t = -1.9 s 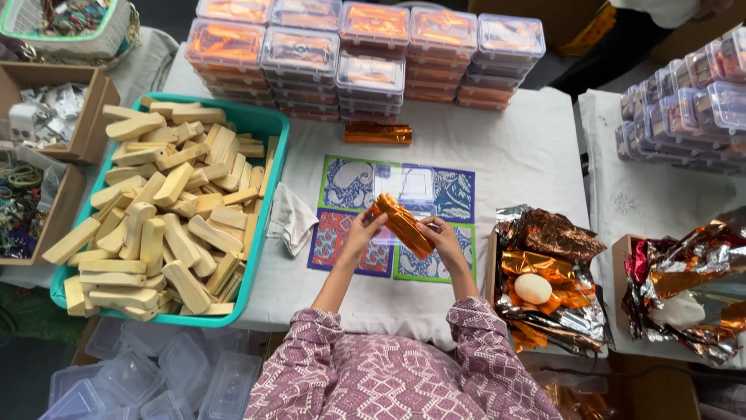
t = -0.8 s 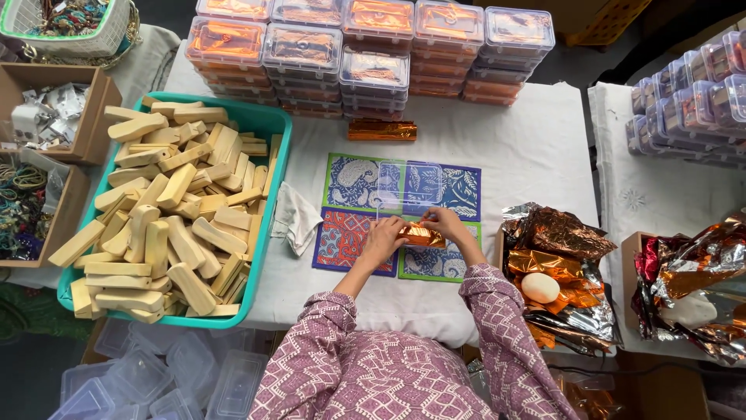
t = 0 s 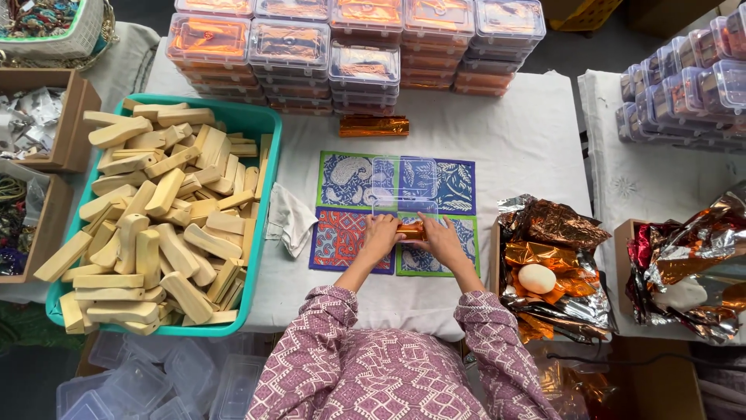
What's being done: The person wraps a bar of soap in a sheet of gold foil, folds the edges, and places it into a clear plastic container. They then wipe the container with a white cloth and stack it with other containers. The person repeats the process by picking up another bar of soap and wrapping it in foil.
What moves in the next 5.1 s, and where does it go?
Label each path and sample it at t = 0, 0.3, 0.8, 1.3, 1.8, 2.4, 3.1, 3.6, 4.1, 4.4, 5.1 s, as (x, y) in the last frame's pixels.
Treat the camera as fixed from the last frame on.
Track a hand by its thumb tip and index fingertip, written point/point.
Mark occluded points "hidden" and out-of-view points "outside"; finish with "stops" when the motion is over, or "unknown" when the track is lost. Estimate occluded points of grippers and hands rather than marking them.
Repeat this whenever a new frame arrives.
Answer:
copper foil-wrapped bar: (374, 127) (374, 127) (374, 127) (374, 127) (374, 127) (374, 127) (374, 127) (374, 127) (375, 121) (375, 124) (369, 154)
left hand: (405, 237)/(400, 223) (407, 243)/(403, 220) (408, 238)/(401, 221) (407, 238)/(401, 221) (408, 238)/(401, 221) (407, 237)/(400, 220) (406, 238)/(400, 220) (402, 211)/(395, 196) (371, 133)/(377, 116) (373, 131)/(373, 117) (374, 161)/(360, 154)
right hand: (414, 243)/(418, 211) (414, 242)/(421, 215) (428, 231)/(423, 214) (432, 227)/(422, 220) (418, 226)/(426, 220) (412, 233)/(430, 229) (409, 239)/(405, 222) stops

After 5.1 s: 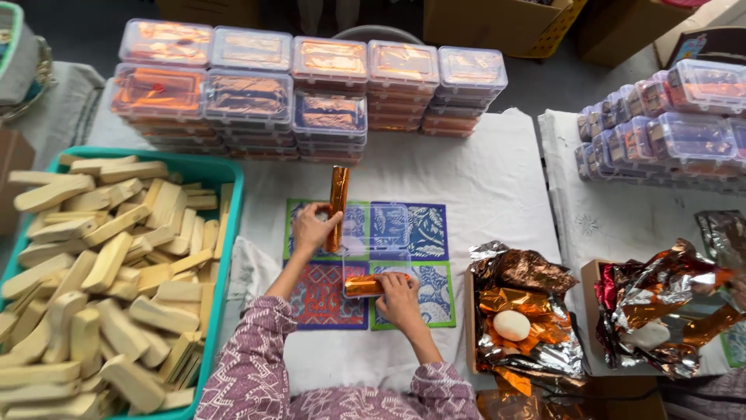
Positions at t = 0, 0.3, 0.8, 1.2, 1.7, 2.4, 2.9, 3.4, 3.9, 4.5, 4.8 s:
copper foil-wrapped bar: (337, 209) (341, 251) (369, 280) (370, 290) (372, 300) (379, 294) (375, 282) (373, 274) stops
left hand: (342, 216)/(328, 208) (340, 257)/(344, 252) (368, 292)/(370, 276) (358, 293)/(353, 273) (372, 316)/(371, 290) (370, 308)/(368, 283) (372, 290)/(371, 269) (370, 282)/(371, 262) (369, 275)/(367, 253) (369, 273)/(362, 260) (369, 274)/(361, 262)
right hand: (381, 298)/(376, 275) (372, 291)/(382, 263) (388, 282)/(373, 279) (391, 286)/(388, 284) (382, 295)/(385, 276) (388, 291)/(396, 270) (382, 295)/(378, 270) (381, 285)/(378, 263) (381, 283)/(380, 259) (385, 276)/(382, 260) (398, 270)/(390, 257)

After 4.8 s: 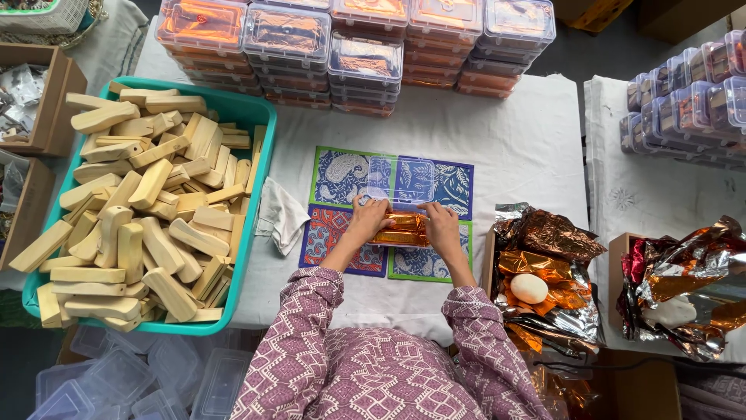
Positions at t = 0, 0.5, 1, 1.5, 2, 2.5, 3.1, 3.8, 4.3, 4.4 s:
left hand: (395, 221)/(388, 209) (396, 220)/(388, 209) (394, 219)/(389, 208) (380, 213)/(387, 210) (369, 212)/(379, 203) (369, 213)/(375, 203) (371, 217)/(378, 202) (366, 179)/(361, 177) (382, 216)/(379, 198) (381, 218)/(378, 200)
right hand: (424, 218)/(418, 205) (420, 220)/(418, 205) (407, 221)/(406, 206) (405, 226)/(401, 210) (405, 227)/(402, 210) (405, 227)/(401, 211) (405, 227)/(401, 210) (437, 195)/(448, 184) (431, 212)/(433, 201) (428, 216)/(432, 200)

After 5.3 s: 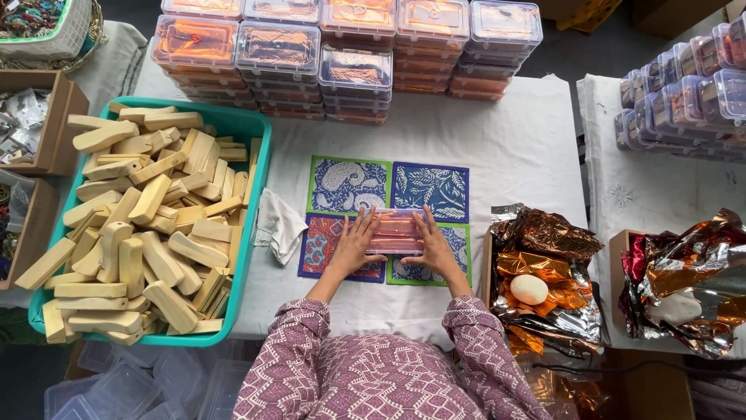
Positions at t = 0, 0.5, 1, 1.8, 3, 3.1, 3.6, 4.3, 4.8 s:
white cloth: (279, 226) (279, 226) (279, 226) (279, 226) (277, 222) (279, 220) (395, 233) (386, 222) (396, 234)
left hand: (386, 262)/(379, 213) (386, 260)/(380, 213) (385, 259)/(380, 214) (384, 259)/(380, 215) (291, 247)/(283, 237) (290, 240)/(284, 234) (386, 224)/(385, 219) (376, 244)/(365, 225) (387, 261)/(348, 226)
right hand: (401, 266)/(413, 211) (401, 262)/(413, 211) (401, 260)/(413, 211) (401, 260)/(412, 211) (399, 262)/(415, 213) (399, 262)/(415, 212) (408, 234)/(422, 197) (380, 226)/(390, 201) (381, 243)/(387, 215)

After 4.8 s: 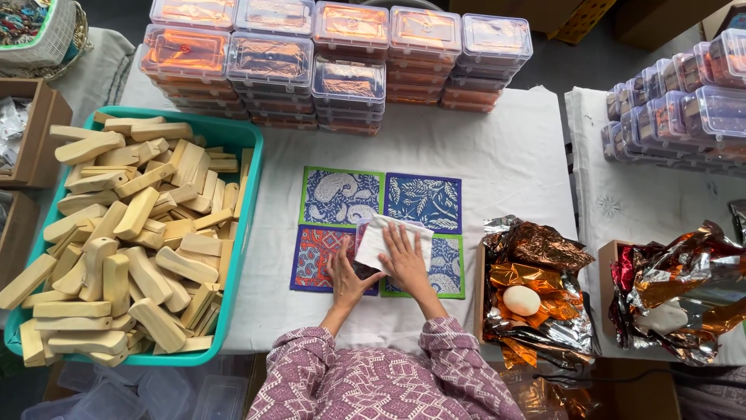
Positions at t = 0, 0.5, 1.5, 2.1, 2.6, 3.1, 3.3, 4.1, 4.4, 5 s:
white cloth: (394, 246) (407, 248) (416, 251) (400, 258) (415, 248) (400, 260) (412, 262) (416, 258) (403, 244) (416, 254)
left hand: (384, 274)/(345, 239) (375, 268)/(352, 242) (373, 268)/(352, 241) (366, 271)/(353, 240) (374, 268)/(353, 241) (366, 267)/(353, 241) (373, 267)/(352, 241) stops
right hand: (378, 256)/(384, 227) (376, 244)/(389, 216) (390, 244)/(400, 219) (370, 256)/(375, 229) (390, 239)/(405, 215) (369, 262)/(374, 234) (386, 257)/(395, 231) (392, 254)/(402, 228) (371, 240)/(385, 214) (388, 249)/(399, 223)

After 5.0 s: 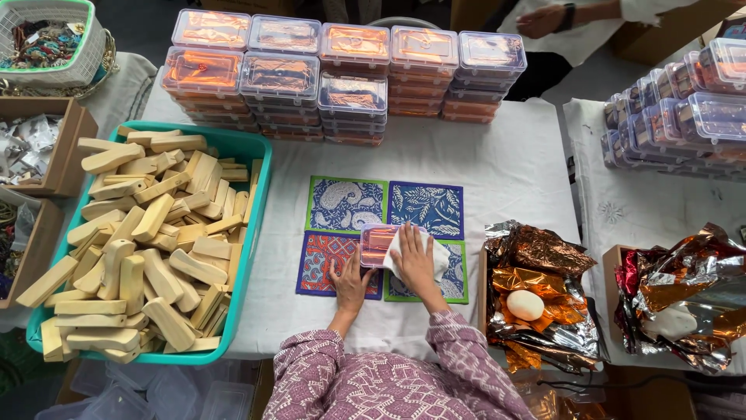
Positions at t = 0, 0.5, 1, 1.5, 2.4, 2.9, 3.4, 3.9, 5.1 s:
copper foil-wrapped bar: hidden hidden hidden hidden (392, 259) (392, 259) (397, 257) (393, 215) (360, 97)
copper foil-wrapped bar: hidden hidden hidden hidden (393, 242) (393, 242) (397, 241) (395, 198) (361, 80)
clear plastic hinged container: (393, 247) (393, 246) (391, 248) (389, 248) (393, 248) (392, 248) (397, 246) (394, 205) (361, 88)
white cloth: (417, 255) (405, 265) (406, 253) (411, 268) (429, 266) (447, 264) (450, 272) stops
left hand: (376, 270)/(355, 244) (369, 271)/(356, 244) (372, 273)/(355, 245) (369, 274)/(354, 247) (369, 272)/(354, 246) (370, 269)/(349, 254) (373, 259)/(361, 253) (356, 211)/(355, 210) (403, 106)/(350, 86)
right hand: (391, 251)/(401, 226) (376, 263)/(381, 237) (378, 245)/(393, 222) (387, 260)/(398, 236) (419, 282)/(402, 256) (455, 257)/(455, 240) (416, 277)/(432, 257) (414, 281)/(433, 260) (411, 279)/(427, 260)

